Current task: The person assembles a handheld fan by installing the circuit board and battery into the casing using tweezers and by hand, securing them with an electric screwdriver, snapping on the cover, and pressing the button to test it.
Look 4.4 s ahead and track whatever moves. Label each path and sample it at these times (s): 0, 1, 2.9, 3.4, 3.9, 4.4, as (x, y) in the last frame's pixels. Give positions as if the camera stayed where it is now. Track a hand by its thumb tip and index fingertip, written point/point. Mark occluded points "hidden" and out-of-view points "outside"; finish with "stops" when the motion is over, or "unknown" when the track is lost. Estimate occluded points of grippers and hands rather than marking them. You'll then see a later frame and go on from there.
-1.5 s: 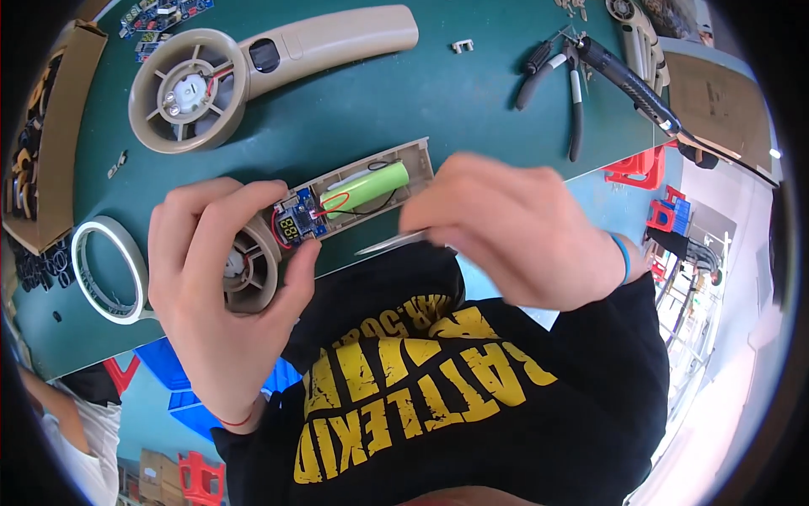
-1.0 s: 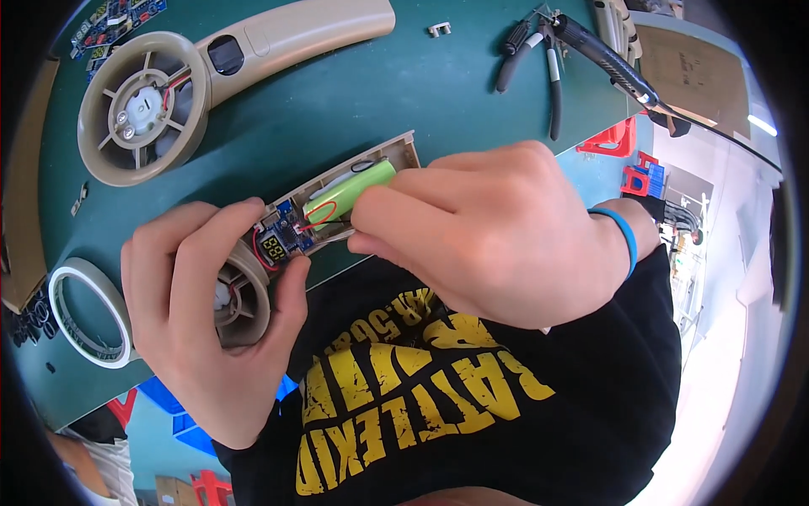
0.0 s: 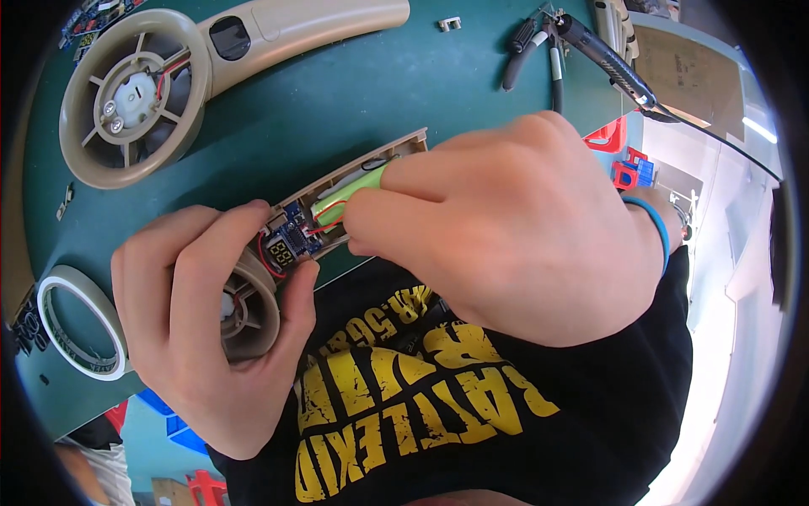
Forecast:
metal tweezers: (331, 228) (337, 171) hidden (497, 36) outside outside
left hand: (273, 276)/(248, 217) (271, 260)/(246, 221) unknown
right hand: (428, 235)/(406, 225) (377, 178)/(380, 157) (517, 77)/(493, 62) (493, 58)/(487, 15) outside (307, 39)/outside

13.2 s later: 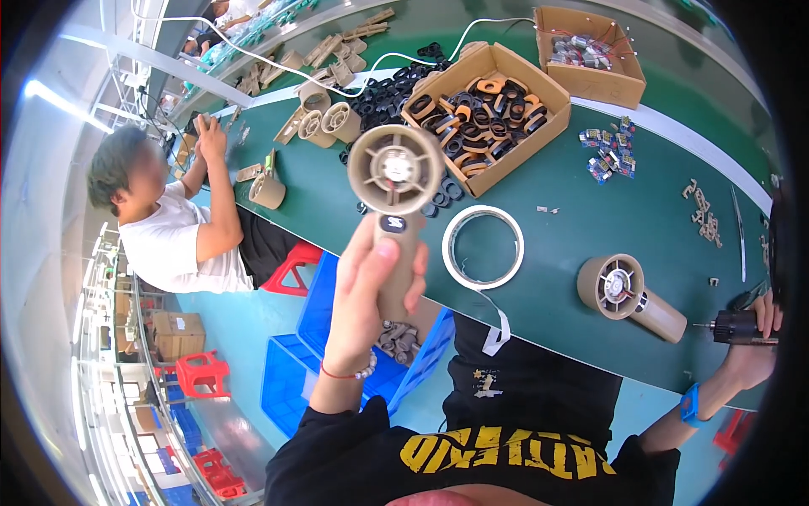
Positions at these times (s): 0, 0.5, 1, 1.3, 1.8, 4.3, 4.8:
beige handheld fan: (396, 221) (495, 227) (495, 215) (443, 199) (453, 206) (678, 152) (678, 152)
left hand: (393, 235)/(419, 217) (504, 265)/(523, 215) (497, 247)/(524, 211) (433, 221)/(469, 195) (447, 227)/(480, 207) (232, 187)/(229, 182) (210, 185)/(214, 186)

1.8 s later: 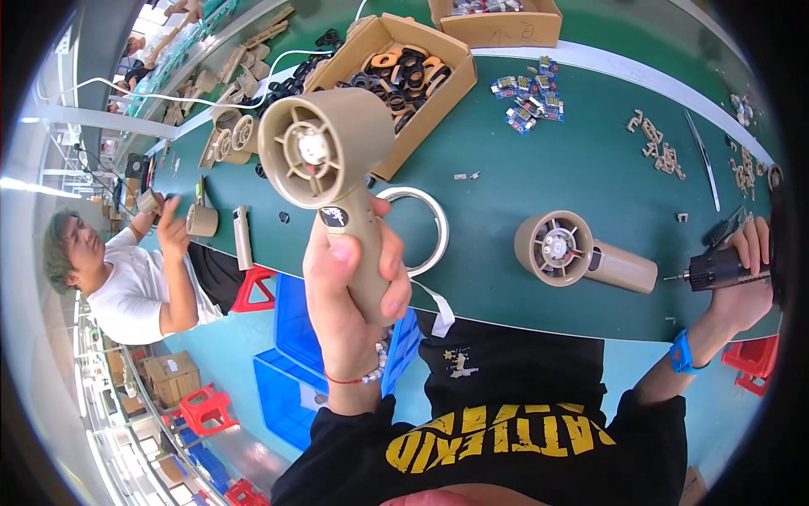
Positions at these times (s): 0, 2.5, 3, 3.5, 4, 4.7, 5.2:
beige handheld fan with green battery: (201, 215) (201, 215) (201, 215) (201, 215) (201, 215) (231, 197) (407, 322)
beige handheld fan: (339, 206) (608, 81) stops
beige fan handle cover: (241, 238) (241, 238) (241, 238) (239, 234) (456, 369) (497, 328) (574, 292)
black electric screwdriver: (720, 269) hidden hidden hidden (766, 229) stops
left hand: (336, 230)/(379, 195) (170, 227)/(169, 222) (152, 229)/(157, 229) (252, 225)/(237, 216) (431, 391)/(447, 330) (253, 189)/(212, 195) (354, 388)/(390, 370)

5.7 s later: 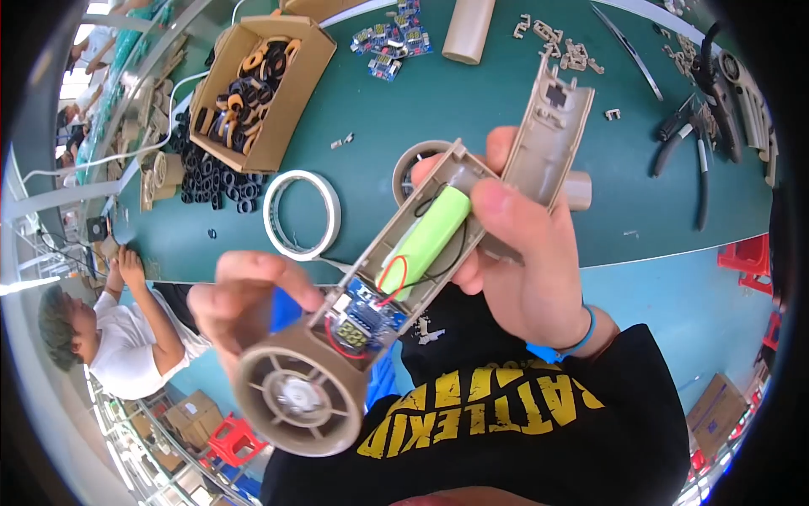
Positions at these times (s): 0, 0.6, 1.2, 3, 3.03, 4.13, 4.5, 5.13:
beige handheld fan with green battery: (373, 304) (332, 260) (325, 256) (365, 248) (364, 248) (355, 281) (354, 288) (367, 297)
beige fan handle cover: (546, 145) (545, 196) (542, 217) (404, 254) (403, 253) (501, 178) (507, 187) (559, 174)
small beige button piece: (551, 116) (558, 164) (542, 192) hidden hidden (535, 149) (560, 164) (599, 158)
left hand: (342, 381)/(302, 344) (297, 362)/(249, 233) (271, 330)/(256, 204) (340, 320)/(294, 190) (341, 310)/(293, 189) (319, 343)/(281, 220) (312, 354)/(278, 221) (331, 387)/(311, 222)
right hand: (478, 179)/(476, 151) (450, 253)/(473, 188) (441, 291)/(477, 222) (408, 292)/(418, 209) (408, 292)/(418, 210) (579, 152)/(489, 190) (589, 167)/(508, 186) (591, 167)/(559, 172)

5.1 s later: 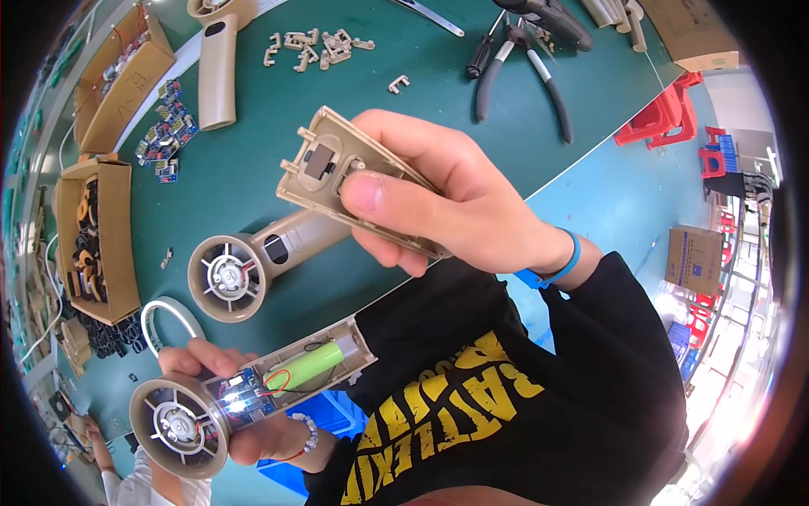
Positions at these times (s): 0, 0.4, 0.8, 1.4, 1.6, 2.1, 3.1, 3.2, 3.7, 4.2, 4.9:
beige handheld fan with green battery: (247, 395) (252, 406) (261, 402) (261, 382) (253, 402) (252, 387) (221, 397) (220, 397) (207, 395) (166, 397) (208, 334)
beige fan handle cover: (360, 186) (401, 139) (417, 139) (311, 356) (290, 377) (286, 352) (270, 407) (271, 409) (243, 394) (210, 413) (248, 362)
small beige button piece: (351, 171) (369, 159) (383, 151) (396, 143) (396, 143) (396, 143) (396, 143) (396, 143) (396, 143) (396, 143) (361, 177)
left hand: (255, 484)/(173, 353) (242, 488)/(182, 360) (264, 478)/(188, 359) (290, 448)/(189, 346) (275, 470)/(190, 361) (285, 469)/(168, 368) (234, 439)/(115, 380) (228, 431)/(123, 377) (224, 427)/(142, 334) (170, 426)/(157, 349) (226, 376)/(242, 272)
right hand: (345, 189)/(328, 205) (386, 147)/(383, 156) (404, 132)/(381, 125) (349, 386)/(282, 325) (322, 397)/(257, 360) (305, 383)/(255, 364) (297, 419)/(288, 370) (297, 421)/(294, 374) (267, 418)/(270, 379) (291, 423)/(279, 388) (386, 174)/(336, 176)

